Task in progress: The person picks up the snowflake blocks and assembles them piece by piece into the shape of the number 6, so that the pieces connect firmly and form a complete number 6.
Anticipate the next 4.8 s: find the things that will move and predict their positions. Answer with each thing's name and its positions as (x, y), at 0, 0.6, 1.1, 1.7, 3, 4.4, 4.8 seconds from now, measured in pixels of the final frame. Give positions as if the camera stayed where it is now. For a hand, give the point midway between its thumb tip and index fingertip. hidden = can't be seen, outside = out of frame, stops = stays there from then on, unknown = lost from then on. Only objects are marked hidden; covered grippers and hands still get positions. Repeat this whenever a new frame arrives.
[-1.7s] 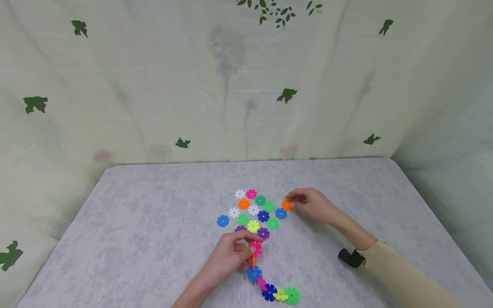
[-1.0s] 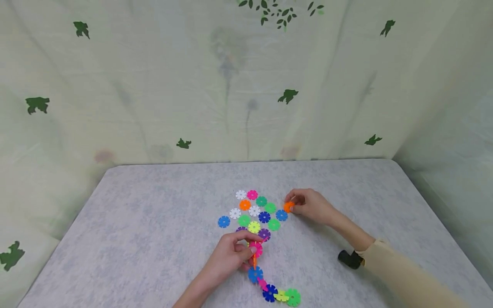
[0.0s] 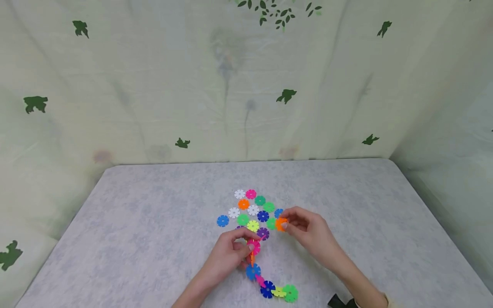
multicolored snowflake block chain: (253, 272) (254, 273) (255, 274) (256, 275) (262, 282) (265, 288) (265, 288)
orange snowflake block: (282, 225) (272, 234) (272, 236) (273, 235) (266, 241) (255, 245) (254, 245)
right hand: (274, 222) (266, 231) (264, 234) (266, 231) (260, 239) (274, 215) (276, 217)

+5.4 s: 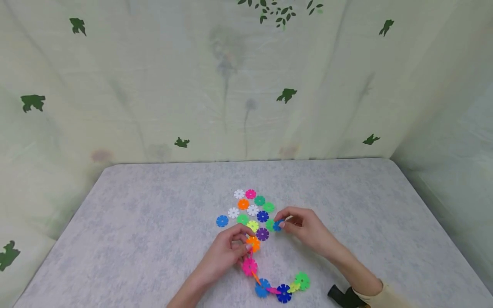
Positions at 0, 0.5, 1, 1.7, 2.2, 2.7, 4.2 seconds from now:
light blue snowflake block: (279, 226) (267, 235) (263, 239) (258, 238) hidden hidden (254, 237)
right hand: (270, 223) (261, 234) (258, 238) (262, 233) (267, 220) (264, 225) (257, 229)

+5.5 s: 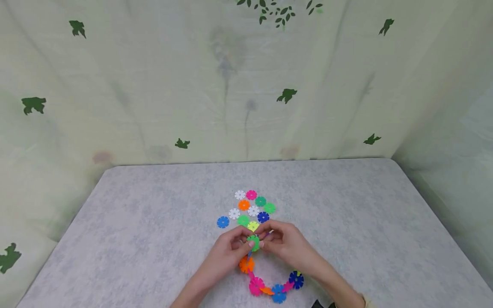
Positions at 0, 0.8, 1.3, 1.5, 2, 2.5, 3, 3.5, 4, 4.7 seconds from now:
multicolored snowflake block chain: (279, 293) (281, 293) (281, 294) (281, 293) (280, 293) (282, 293) (281, 294) (283, 300) (283, 303) (279, 302)
orange snowflake block: (246, 265) (247, 266) (246, 267) (246, 266) (246, 266) (247, 266) (247, 268) (248, 273) (248, 276) (244, 273)
light green snowflake block: (270, 208) (270, 208) (269, 209) (269, 208) (272, 209) (267, 228) (262, 237) (259, 242) stops
right hand: (250, 239) (265, 207) (262, 208) (263, 209) (264, 207) (261, 226) (257, 234) (254, 240) (254, 243) (258, 222)

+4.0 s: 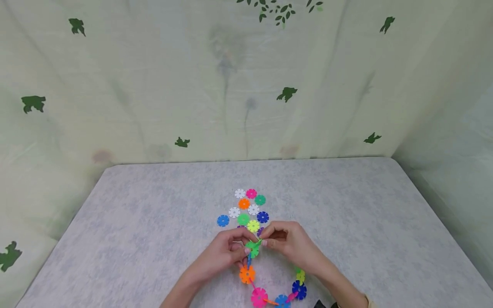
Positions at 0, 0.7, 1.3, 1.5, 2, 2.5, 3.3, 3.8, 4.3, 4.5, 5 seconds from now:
orange snowflake block: (247, 275) (244, 272) (244, 273) (244, 272) (244, 270) (244, 271) (247, 275) (248, 282) (251, 291) (250, 295) (249, 294)
light blue snowflake block: (250, 261) (246, 258) (247, 259) (246, 259) (246, 257) (246, 257) (249, 262) (248, 270) (249, 279) (246, 282) (246, 282)
light green snowflake block: (253, 249) (249, 248) (249, 249) (250, 248) (249, 246) (249, 247) (252, 251) (249, 258) (246, 266) (243, 269) (242, 269)
light green snowflake block: (259, 243) (256, 241) (256, 241) (256, 241) (255, 239) (256, 240) (261, 245) (255, 249) (252, 255) (250, 257) (247, 257)
dark blue snowflake block: (263, 217) (263, 217) (264, 220) (266, 220) (269, 222) (269, 233) (269, 239) (262, 241) (257, 246) (254, 249) (251, 247)
right hand: (253, 242) (258, 221) (255, 220) (258, 220) (261, 221) (262, 231) (261, 237) (254, 238) (257, 231) (258, 230) (259, 236)

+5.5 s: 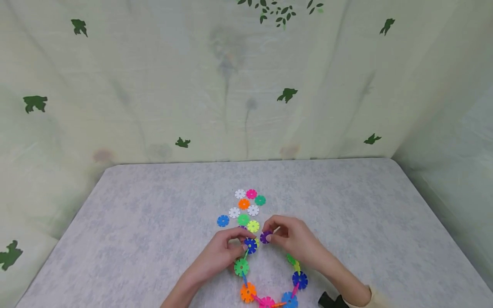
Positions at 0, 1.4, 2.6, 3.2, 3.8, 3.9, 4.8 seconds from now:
light blue snowflake block: (245, 280) (244, 290) (242, 287) (242, 284) (243, 286) stops
light green snowflake block: (241, 267) (238, 277) (238, 274) (238, 272) (239, 273) stops
purple snowflake block: (265, 237) (253, 248) (253, 245) (254, 242) (256, 245) stops
yellow snowflake block: hidden (255, 241) (263, 241) (266, 238) (264, 240) stops

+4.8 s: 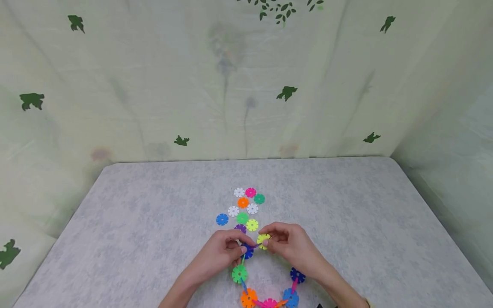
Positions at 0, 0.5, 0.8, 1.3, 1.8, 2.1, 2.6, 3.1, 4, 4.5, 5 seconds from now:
multicolored snowflake block chain: (290, 298) (292, 298) (293, 298) (293, 299) (292, 298) (290, 298) (289, 297) (291, 292) (293, 281) (296, 279) (298, 277)
orange snowflake block: (249, 298) (252, 299) (251, 299) (251, 299) (250, 298) (249, 297) (249, 296) (251, 296) (255, 291) (258, 292) (262, 292)
light blue snowflake block: (244, 287) (246, 288) (245, 288) (246, 287) (246, 287) (244, 284) (244, 285) (245, 284) (248, 280) (250, 283) (254, 283)
yellow snowflake block: (263, 241) (264, 241) (265, 240) (265, 240) (265, 240) (263, 238) (262, 237) (259, 236) stops
teal green snowflake block: (259, 198) (259, 198) (259, 198) (259, 198) (259, 198) (259, 198) (259, 199) (266, 206) (269, 233) stops
left hand: (244, 248) (245, 249) (245, 249) (245, 247) (245, 247) (243, 246) (242, 244) (241, 239) stops
right hand: (254, 239) (254, 238) (256, 236) (259, 232) (262, 229) (265, 217) (252, 200) (259, 205) (265, 235) stops

